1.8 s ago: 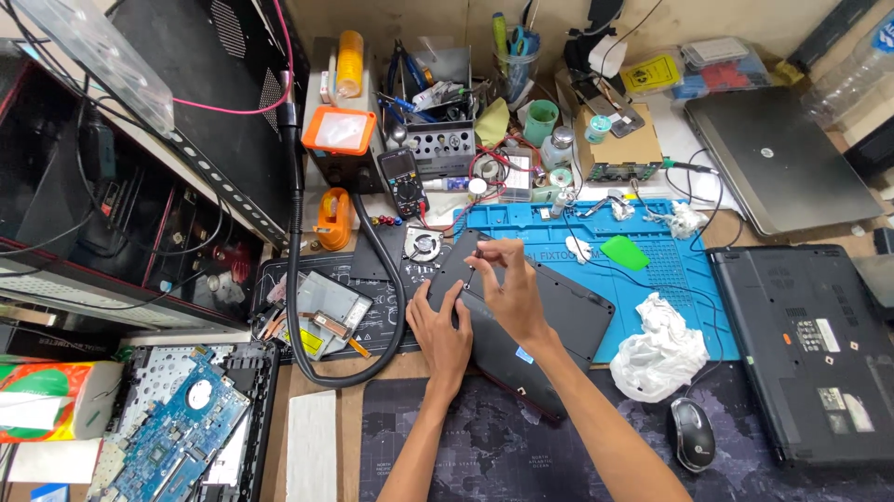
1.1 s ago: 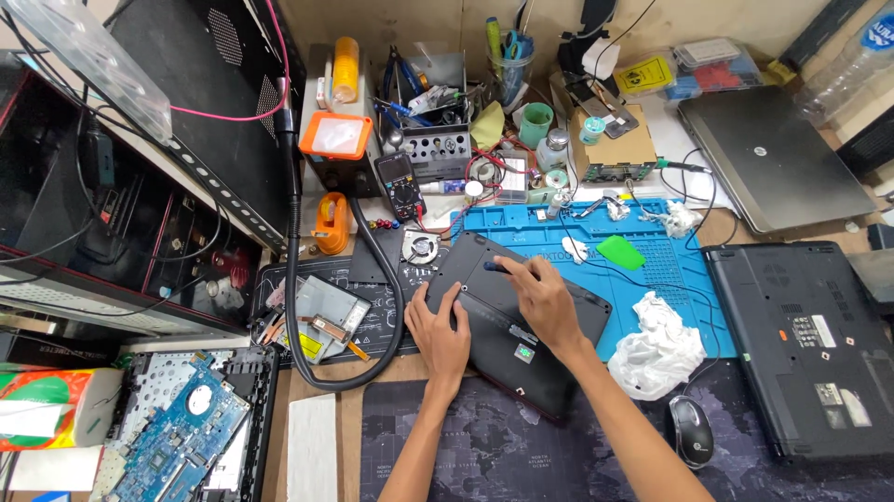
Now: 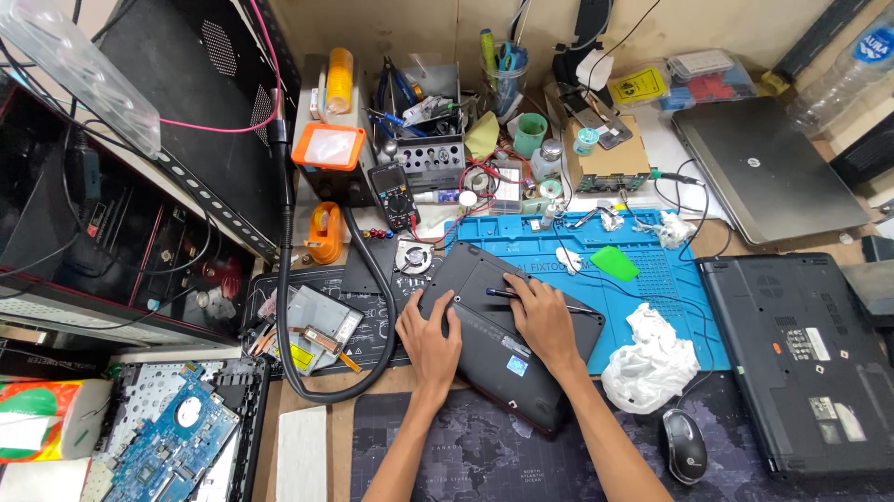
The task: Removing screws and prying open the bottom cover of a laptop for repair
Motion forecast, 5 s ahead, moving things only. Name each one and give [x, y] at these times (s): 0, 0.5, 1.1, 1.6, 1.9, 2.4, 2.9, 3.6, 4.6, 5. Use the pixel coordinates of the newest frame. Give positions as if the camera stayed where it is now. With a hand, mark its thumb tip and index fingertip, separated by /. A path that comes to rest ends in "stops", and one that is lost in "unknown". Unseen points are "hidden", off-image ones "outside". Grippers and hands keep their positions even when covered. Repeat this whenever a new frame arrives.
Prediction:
dark blue precision screwdriver: [521, 297] [518, 297] [517, 297] [518, 296] [518, 295] [518, 296] [516, 289] [529, 277] [532, 283] [532, 284]
left hand: [448, 309]/[450, 295] [456, 246]/[456, 242] [464, 234]/[459, 233] [463, 232]/[459, 225] [458, 231]/[458, 225] [458, 230]/[459, 226] [455, 276]/[454, 277] [463, 299]/[468, 293] [470, 304]/[474, 302] [473, 305]/[480, 299]
right hand: [513, 298]/[506, 280] [511, 297]/[506, 280] [510, 296]/[505, 280] [510, 296]/[504, 280] [509, 297]/[504, 280] [510, 296]/[505, 281] [509, 291]/[503, 285] [550, 276]/[557, 267] stops

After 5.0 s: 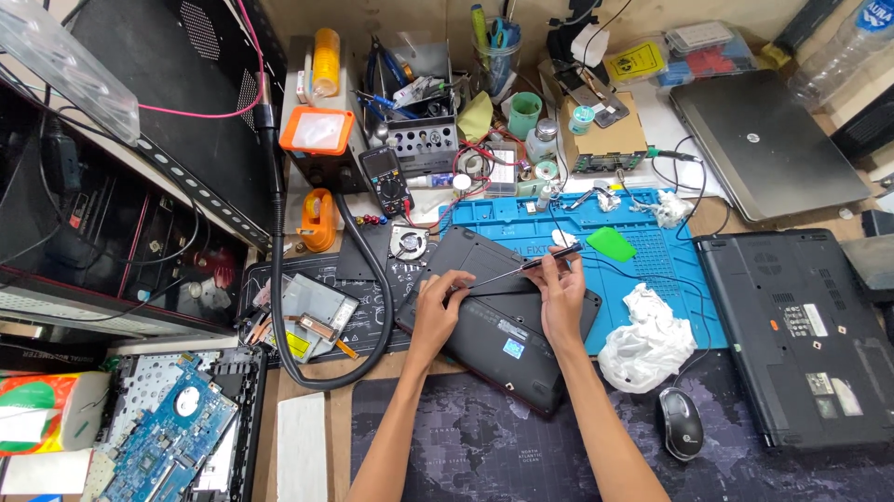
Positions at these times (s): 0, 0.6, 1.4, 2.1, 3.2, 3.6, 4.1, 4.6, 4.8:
dark blue precision screwdriver: [528, 265] [532, 264] [649, 282] [637, 275] [647, 276] [634, 274] [649, 275] stops
left hand: [468, 287]/[475, 281] [476, 286]/[464, 263] [575, 311]/[575, 281] [577, 311]/[580, 281] [573, 310]/[570, 312] stops
right hand: [548, 257]/[553, 250] [550, 258]/[561, 248] [659, 282]/[687, 261] [644, 273]/[663, 254] [655, 274]/[685, 258] [642, 272]/[663, 255] [662, 266]/[702, 253] [664, 266]/[708, 253] [667, 266]/[710, 254]

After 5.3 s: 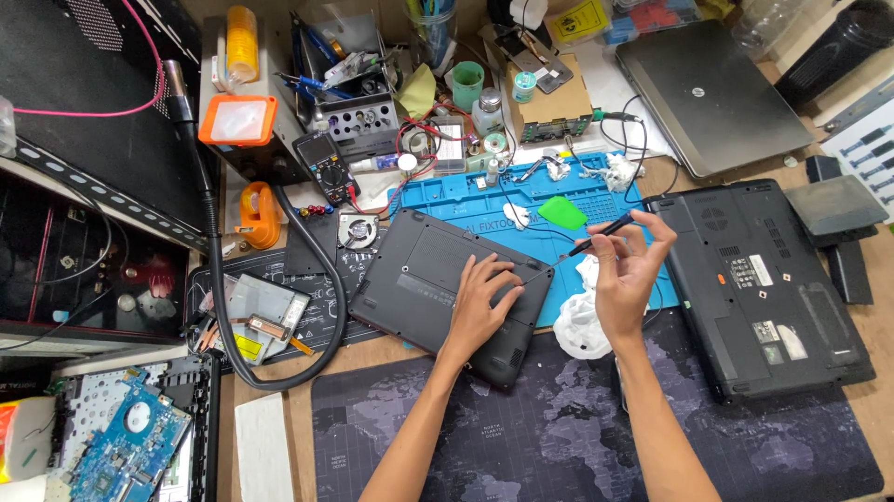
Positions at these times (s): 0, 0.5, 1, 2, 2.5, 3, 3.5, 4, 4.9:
dark blue precision screwdriver: [587, 244] [590, 247] [577, 252] [571, 244] [532, 242] [482, 259] [479, 259] [510, 242] [525, 276]
left hand: [523, 288]/[520, 287] [533, 294]/[525, 268] [531, 293]/[525, 270] [529, 292]/[523, 275] [513, 293]/[514, 277] [424, 272]/[426, 263] [412, 205]/[407, 198] [407, 196]/[407, 193] [433, 296]/[435, 294]
right hand: [602, 234]/[636, 216] [606, 238]/[633, 221] [578, 246]/[603, 229] [572, 241]/[594, 222] [535, 249]/[524, 235] [477, 263]/[474, 256] [477, 262]/[474, 254] [504, 242]/[503, 232] [526, 274]/[529, 261]

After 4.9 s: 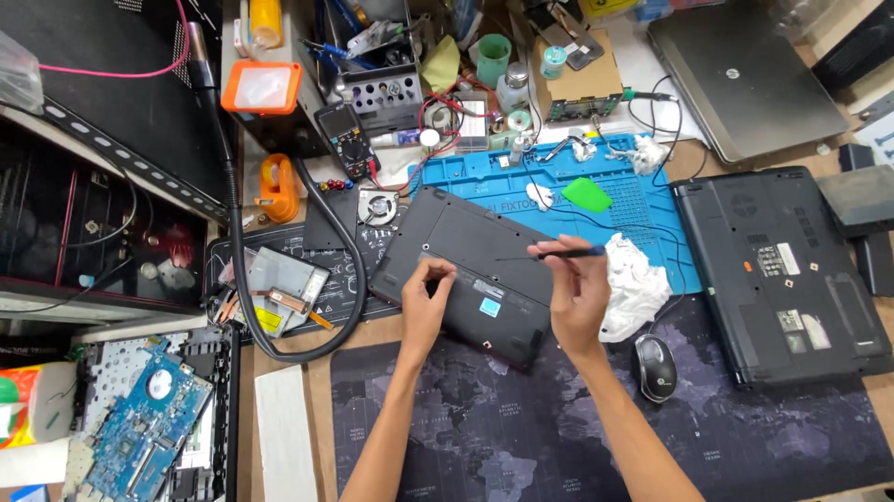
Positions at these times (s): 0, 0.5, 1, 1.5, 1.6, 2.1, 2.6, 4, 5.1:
dark blue precision screwdriver: [550, 255] [519, 257] [545, 227] [547, 212] [544, 213] [530, 205] [537, 256] [535, 324] [614, 228]
left hand: [451, 274]/[453, 272] [456, 282]/[466, 281] [458, 283]/[468, 285] [467, 284]/[476, 290] [468, 284]/[476, 290] [464, 284]/[473, 289] [384, 294]/[395, 294] [348, 316]/[353, 313] [407, 308]/[422, 313]
right hand: [551, 253]/[555, 239] [520, 258]/[514, 246] [539, 227]/[542, 222] [549, 207]/[547, 197] [543, 207]/[542, 199] [522, 200]/[538, 201] [541, 248]/[542, 237] [537, 319]/[541, 306] [622, 219]/[627, 211]

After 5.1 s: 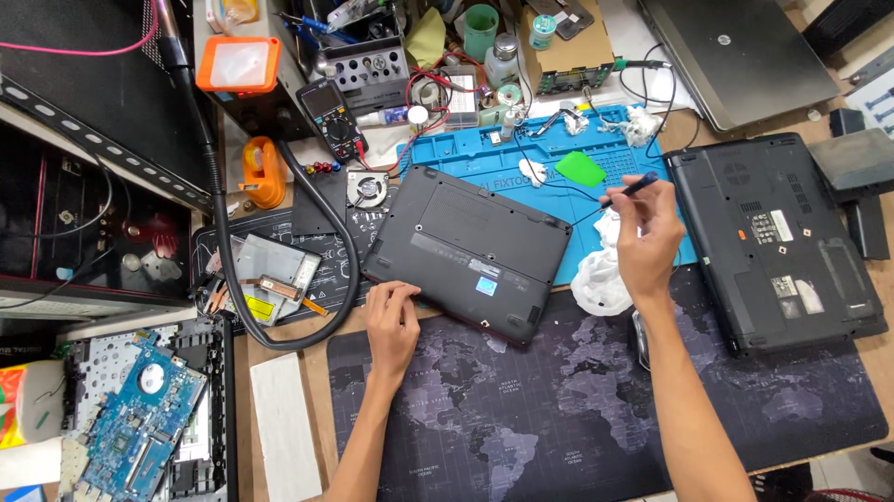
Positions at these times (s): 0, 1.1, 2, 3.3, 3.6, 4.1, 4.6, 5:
dark blue precision screwdriver: [612, 201] [609, 206] [589, 255] [502, 236] [503, 220] [427, 200] [414, 205] [436, 173]
left hand: [403, 291]/[419, 296] [405, 290]/[420, 295] [424, 268]/[437, 271] stops
right hand: [619, 191]/[624, 182] [613, 196]/[613, 190] [590, 249]/[593, 240] [501, 239]/[501, 232] [494, 219]/[503, 217] [433, 195]/[421, 185] [406, 205]/[422, 200] [436, 172]/[437, 168]

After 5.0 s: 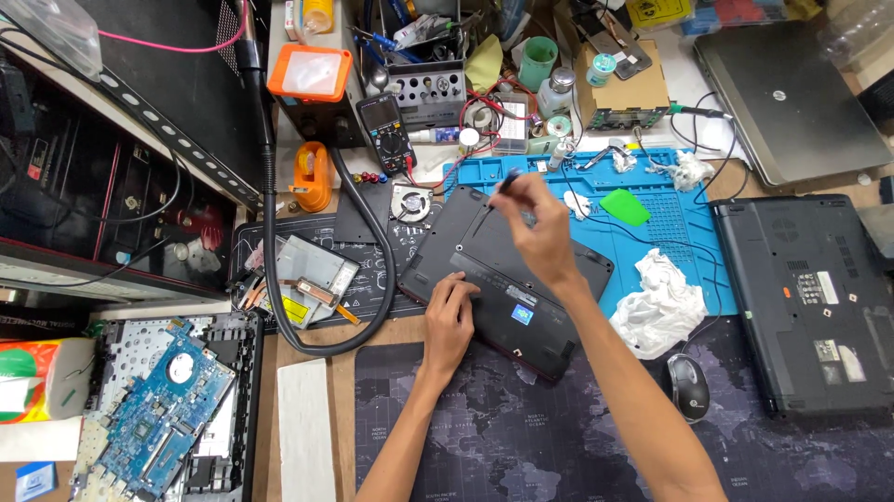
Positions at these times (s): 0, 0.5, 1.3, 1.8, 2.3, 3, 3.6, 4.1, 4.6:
dark blue precision screwdriver: [496, 198] [510, 176] [600, 208] [598, 218] [590, 220] [476, 154] [469, 149] [444, 189] [428, 203]
left hand: [464, 291]/[477, 296] [465, 291]/[477, 296] [464, 292]/[477, 296] [465, 292]/[478, 296] [465, 291]/[477, 295] [433, 261]/[448, 265] [406, 263]/[420, 264] [388, 265]/[399, 265] [381, 261]/[381, 264]
right hand: [496, 197]/[498, 193] [512, 174]/[513, 156] [607, 199]/[614, 183] [602, 215]/[599, 199] [587, 215]/[605, 214] [476, 149]/[473, 137] [465, 140]/[471, 133] [439, 186]/[440, 175] [420, 203]/[432, 194]

